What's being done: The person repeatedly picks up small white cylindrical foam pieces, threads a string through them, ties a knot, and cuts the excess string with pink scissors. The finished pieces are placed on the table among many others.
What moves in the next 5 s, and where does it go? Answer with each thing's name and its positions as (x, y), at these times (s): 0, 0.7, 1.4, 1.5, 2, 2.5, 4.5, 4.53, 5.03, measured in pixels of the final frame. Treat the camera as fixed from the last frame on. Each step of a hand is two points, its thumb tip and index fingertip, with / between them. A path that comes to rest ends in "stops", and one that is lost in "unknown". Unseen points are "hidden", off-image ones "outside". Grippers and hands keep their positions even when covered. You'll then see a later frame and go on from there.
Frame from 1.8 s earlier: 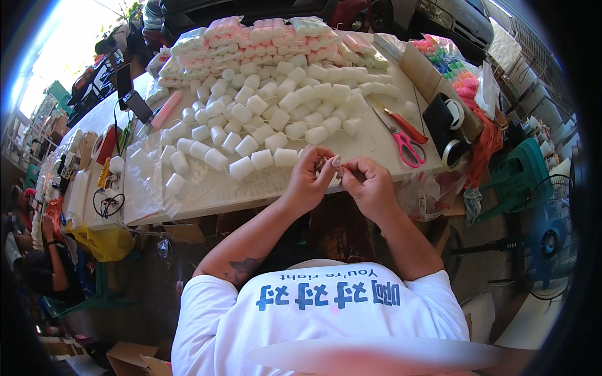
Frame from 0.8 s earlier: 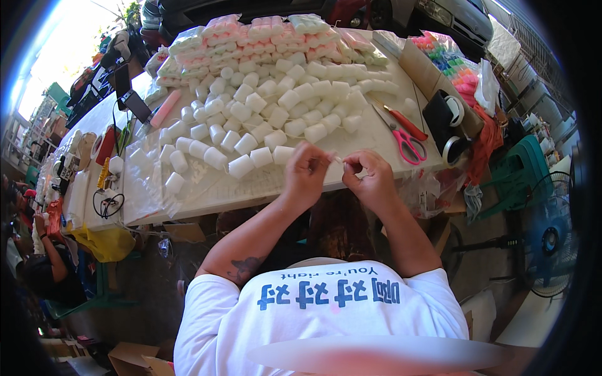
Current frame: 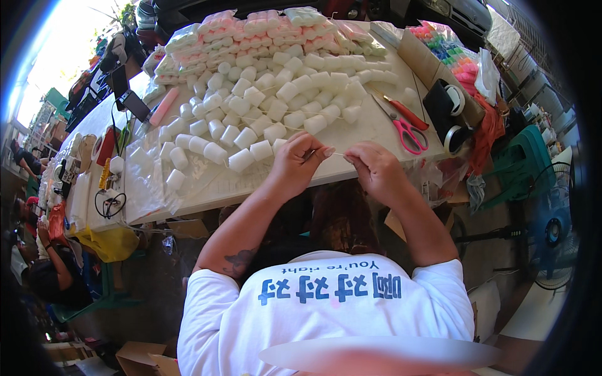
pink-handled scissors: (403, 128) (403, 128) (399, 125) (399, 124) (458, 125) (373, 155) (409, 145) (409, 143) (409, 139)
white cylindrical piece: hidden (319, 118) (302, 128) (309, 131) (320, 137) (310, 130) (265, 86) (265, 86) hidden
left hand: (327, 154)/(320, 151) (324, 136)/(319, 107) (318, 140)/(303, 102) (326, 143)/(313, 108) (333, 139)/(320, 126) (322, 133)/(310, 122) (265, 93)/(254, 85) (283, 110)/(273, 98) (291, 162)/(290, 138)
right hand: (351, 158)/(350, 153) (313, 149)/(310, 129) (410, 140)/(411, 128) (410, 141)/(411, 128) (427, 136)/(432, 106) (359, 153)/(364, 118) (416, 160)/(424, 146) (415, 155)/(422, 141) (349, 161)/(348, 156)

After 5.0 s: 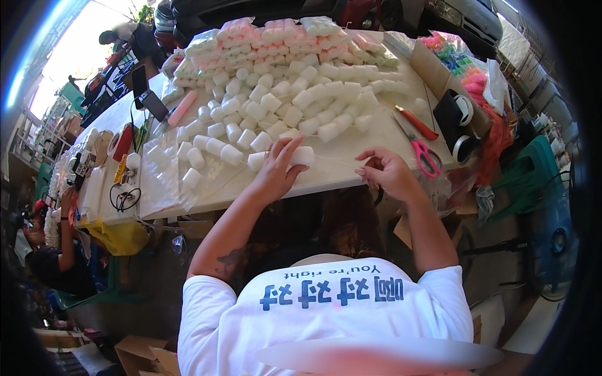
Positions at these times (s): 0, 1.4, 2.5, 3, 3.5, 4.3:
left hand: (304, 167)/(304, 144) (351, 157)/(353, 147) (346, 158)/(345, 156) (344, 153)/(343, 153) (344, 154)/(337, 158) (338, 148)/(330, 156)
right hand: (360, 168)/(359, 163) (354, 163)/(351, 157) (358, 167)/(354, 167) (349, 162)/(346, 162) (353, 164)/(344, 159) (356, 161)/(359, 156)

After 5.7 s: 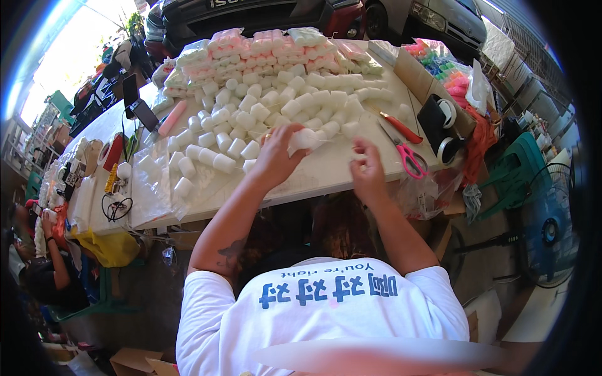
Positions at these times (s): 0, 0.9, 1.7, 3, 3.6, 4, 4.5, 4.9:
pink-handled scissors: (404, 150) (400, 147) (456, 127) (296, 196) (406, 150) (404, 144) stops
white cylindrical piece: (303, 141) (293, 146) (315, 151) (248, 136) (205, 92) hidden hidden hidden
left hand: (306, 154)/(299, 132) (315, 156)/(299, 128) (328, 157)/(318, 143) (241, 123)/(249, 109) (234, 89)/(230, 87) (281, 175)/(280, 154) (277, 180)/(281, 161) (279, 177)/(280, 155)
right hand: (344, 159)/(349, 141) (398, 152)/(401, 138) (426, 151)/(433, 122) (308, 208)/(291, 210) (408, 162)/(415, 153) (336, 177)/(337, 163) (324, 166)/(321, 166) (326, 164)/(324, 156)

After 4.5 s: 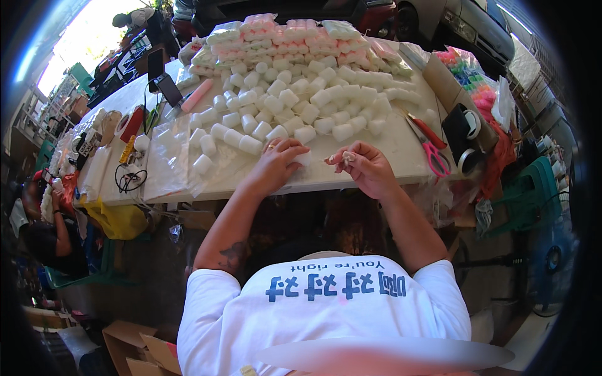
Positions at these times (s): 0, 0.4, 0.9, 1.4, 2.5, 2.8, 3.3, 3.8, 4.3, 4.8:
left hand: (299, 168)/(306, 150) (301, 165)/(305, 142) (303, 167)/(306, 146) (343, 152)/(338, 147) (340, 153)/(335, 151) (339, 153)/(334, 150) (334, 152)/(331, 150) (332, 150)/(332, 149) (331, 148)/(329, 154) (331, 150)/(324, 157)
right hand: (350, 158)/(348, 159) (353, 157)/(351, 148) (350, 154)/(348, 148) (350, 156)/(349, 153) (350, 155)/(346, 152) (347, 154)/(345, 152) (344, 161)/(339, 161) (338, 158)/(333, 157) (337, 159)/(335, 158) (339, 164)/(334, 159)

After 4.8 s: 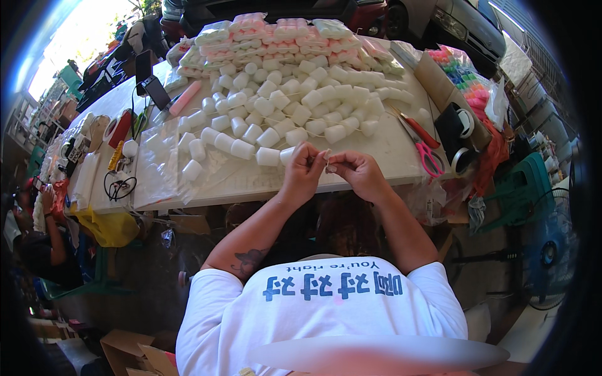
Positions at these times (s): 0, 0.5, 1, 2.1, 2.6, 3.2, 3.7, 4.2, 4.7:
pink-handled scissors: (422, 149) (422, 149) (422, 149) (422, 149) (422, 149) (421, 149) (429, 130) (387, 172) (370, 169)
white cylindrical piece: (287, 156) (287, 156) (287, 156) (298, 142) (298, 138) (307, 155) (303, 153) (313, 151) (312, 149)
left hand: (324, 153)/(317, 160) (326, 155)/(316, 164) (326, 153)/(318, 161) (305, 157)/(298, 131) (305, 155)/(294, 124) (328, 155)/(317, 144) (322, 153)/(313, 144) (322, 153)/(317, 139) (321, 152)/(316, 140)
right hand: (332, 167)/(327, 162) (336, 165)/(337, 160) (333, 165)/(335, 156) (313, 170)/(314, 151) (294, 158)/(287, 147) (428, 164)/(431, 148) (429, 147)/(426, 131) (372, 177)/(359, 134) (347, 177)/(357, 130)

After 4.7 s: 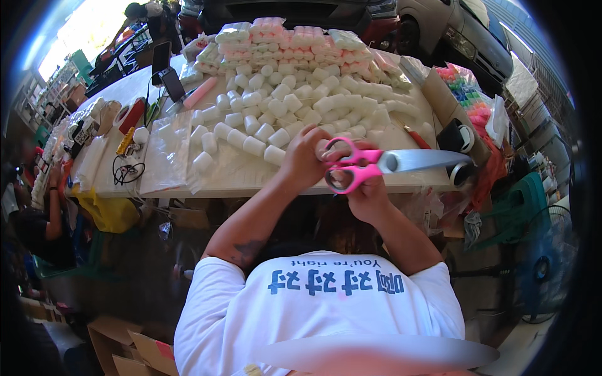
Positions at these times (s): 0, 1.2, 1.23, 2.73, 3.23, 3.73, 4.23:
pink-handled scissors: (378, 164) (356, 195) (357, 195) (421, 167) stops
white cylindrical piece: (324, 149) (328, 136) (328, 135) hidden hidden hidden hidden
white cylindrical piece: (275, 156) (275, 156) (275, 156) (279, 159) (304, 169) (307, 161) hidden
left hand: (329, 154)/(326, 142) (334, 129)/(335, 133) (334, 129)/(335, 133) (284, 170)/(287, 149) (304, 178)/(310, 156) (306, 174)/(309, 151) (331, 161)/(328, 153)
right hand: (355, 175)/(367, 134) (349, 217)/(360, 197) (350, 218)/(360, 198) (310, 175)/(300, 169) (355, 172)/(347, 164) (346, 160)/(342, 150) (339, 164)/(339, 158)

